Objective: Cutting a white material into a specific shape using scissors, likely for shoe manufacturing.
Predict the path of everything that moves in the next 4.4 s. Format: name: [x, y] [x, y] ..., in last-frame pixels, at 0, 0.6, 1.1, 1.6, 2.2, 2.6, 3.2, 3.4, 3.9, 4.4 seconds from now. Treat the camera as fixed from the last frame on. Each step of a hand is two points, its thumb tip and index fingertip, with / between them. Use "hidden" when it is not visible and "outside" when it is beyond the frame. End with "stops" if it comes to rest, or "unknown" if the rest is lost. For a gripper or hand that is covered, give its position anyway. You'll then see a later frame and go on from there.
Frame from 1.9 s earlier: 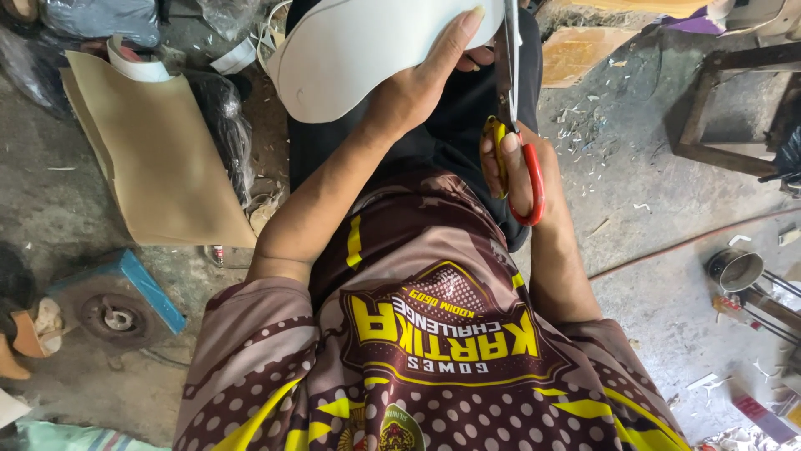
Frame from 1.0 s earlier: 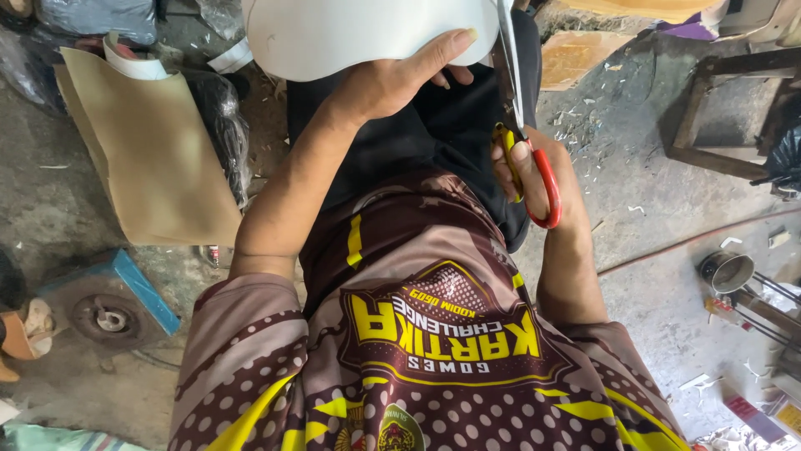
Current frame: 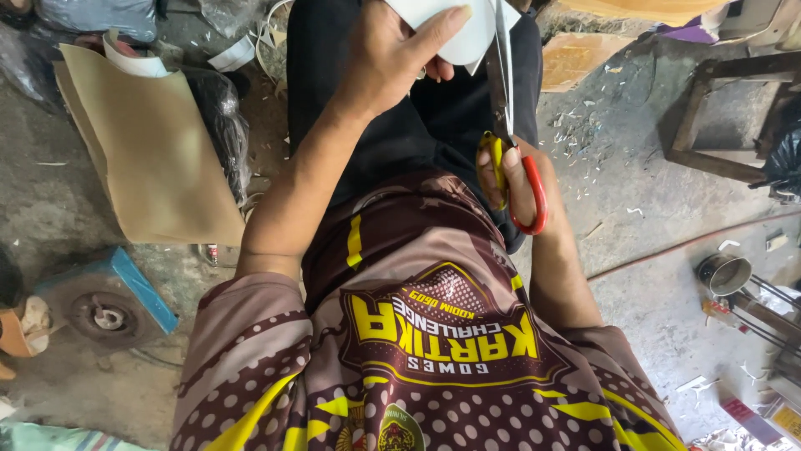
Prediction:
white insole-shaped sheet: [444, 10] [444, 14] [444, 21] [444, 22] [448, 27] [451, 29] [453, 31] [451, 31] [452, 33] [446, 37]
left hand: [462, 18]/[459, 12] [465, 33]/[462, 31] [445, 16]/[433, 17] outside [441, 14]/outside [445, 21]/[440, 7] [455, 26]/[432, 48] [453, 26]/[433, 46] [457, 32]/[431, 63] outside
right hand: [508, 151]/[481, 164] [508, 156]/[482, 166] [506, 161]/[489, 175] [502, 166]/[487, 179] [501, 164]/[487, 172] [500, 161]/[485, 168] [500, 158]/[485, 165] [497, 156]/[488, 168] [494, 155]/[485, 166] [491, 157]/[485, 170]

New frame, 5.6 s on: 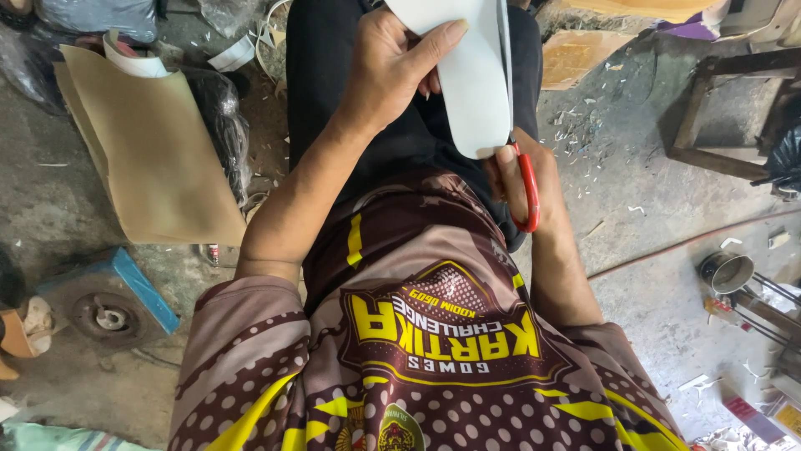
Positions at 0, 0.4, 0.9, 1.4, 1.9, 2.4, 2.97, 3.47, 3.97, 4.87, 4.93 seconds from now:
white insole-shaped sheet: [467, 44] [471, 61] [466, 61] [468, 62] [467, 66] [454, 75] [456, 85] [451, 92] [455, 97] [460, 84] [461, 80]
left hand: [462, 31]/[450, 52] [473, 58]/[458, 83] [470, 58]/[453, 85] [455, 7]/outside [458, 12]/outside [459, 22]/[462, 5] [468, 36]/[443, 62] [470, 47]/[464, 58] [478, 57]/[445, 83] [489, 35]/[476, 50] [489, 35]/[480, 51]
right hand: [498, 146]/[497, 172] [505, 147]/[492, 161] [504, 142]/[501, 168] [503, 148]/[495, 166] [507, 146]/[496, 173] [506, 147]/[485, 157] [510, 143]/[488, 157] [515, 146]/[489, 151] [520, 141]/[489, 150] [513, 147]/[480, 150] [513, 148]/[481, 151]

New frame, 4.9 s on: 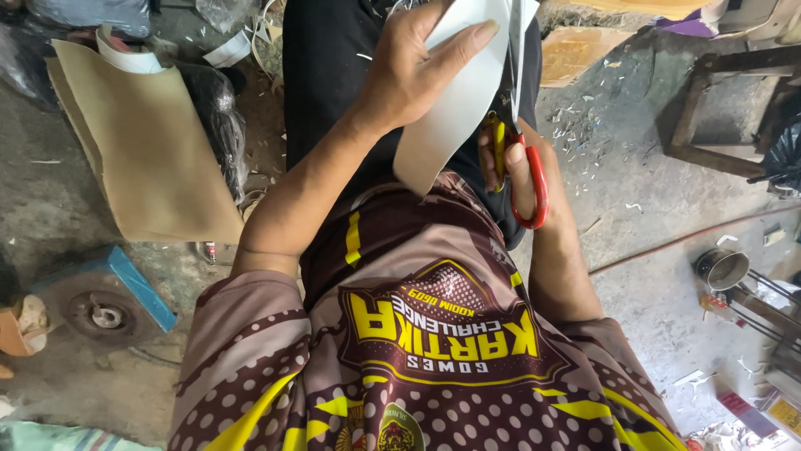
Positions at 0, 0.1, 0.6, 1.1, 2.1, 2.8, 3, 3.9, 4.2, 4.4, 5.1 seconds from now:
white insole-shaped sheet: [458, 80] [459, 76] [451, 79] [432, 83] [398, 103] [373, 109] [370, 114] [449, 79] [452, 72] stops
scissors with red and yellow handles: [514, 123] [513, 123] [515, 124] [516, 128] [514, 129] [518, 135] [528, 138] [532, 103] [497, 130] [498, 128] [501, 124]
left hand: [488, 30]/[475, 45] [489, 30]/[479, 46] [487, 30]/[477, 49] [474, 33]/outside [457, 66]/[429, 83] [433, 84]/[407, 92] [431, 95]/[400, 101] [461, 39]/[465, 33] [461, 32]/[467, 16] stops
right hand: [512, 143]/[479, 147] [512, 145]/[479, 148] [515, 145]/[484, 152] [513, 146]/[494, 159] [512, 152]/[509, 172] [517, 163]/[534, 182] [528, 169]/[558, 183] [516, 107]/[496, 125] [487, 150]/[489, 171] [487, 145]/[497, 168] [487, 140]/[500, 166]

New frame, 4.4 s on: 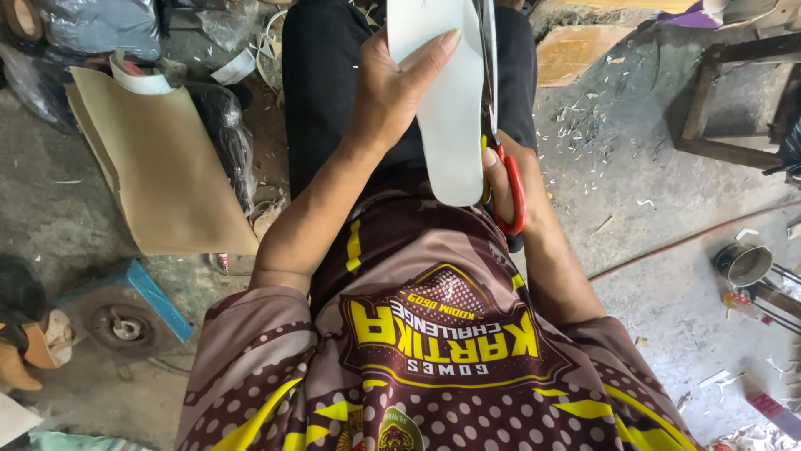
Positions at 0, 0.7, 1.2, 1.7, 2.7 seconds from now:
white insole-shaped sheet: [446, 81] [447, 80] [439, 79] [438, 81] [433, 1]
scissors with red and yellow handles: [493, 133] [496, 129] [496, 129] [508, 124] [520, 79]
left hand: [451, 41]/[454, 29] [454, 42]/[451, 28] [450, 41]/[449, 30] [449, 42]/[451, 34] [450, 62]/[441, 54]
right hand: [483, 150]/[495, 172] [482, 145]/[498, 169] [481, 140]/[489, 174] [494, 136]/[484, 158] [478, 116]/[491, 109]

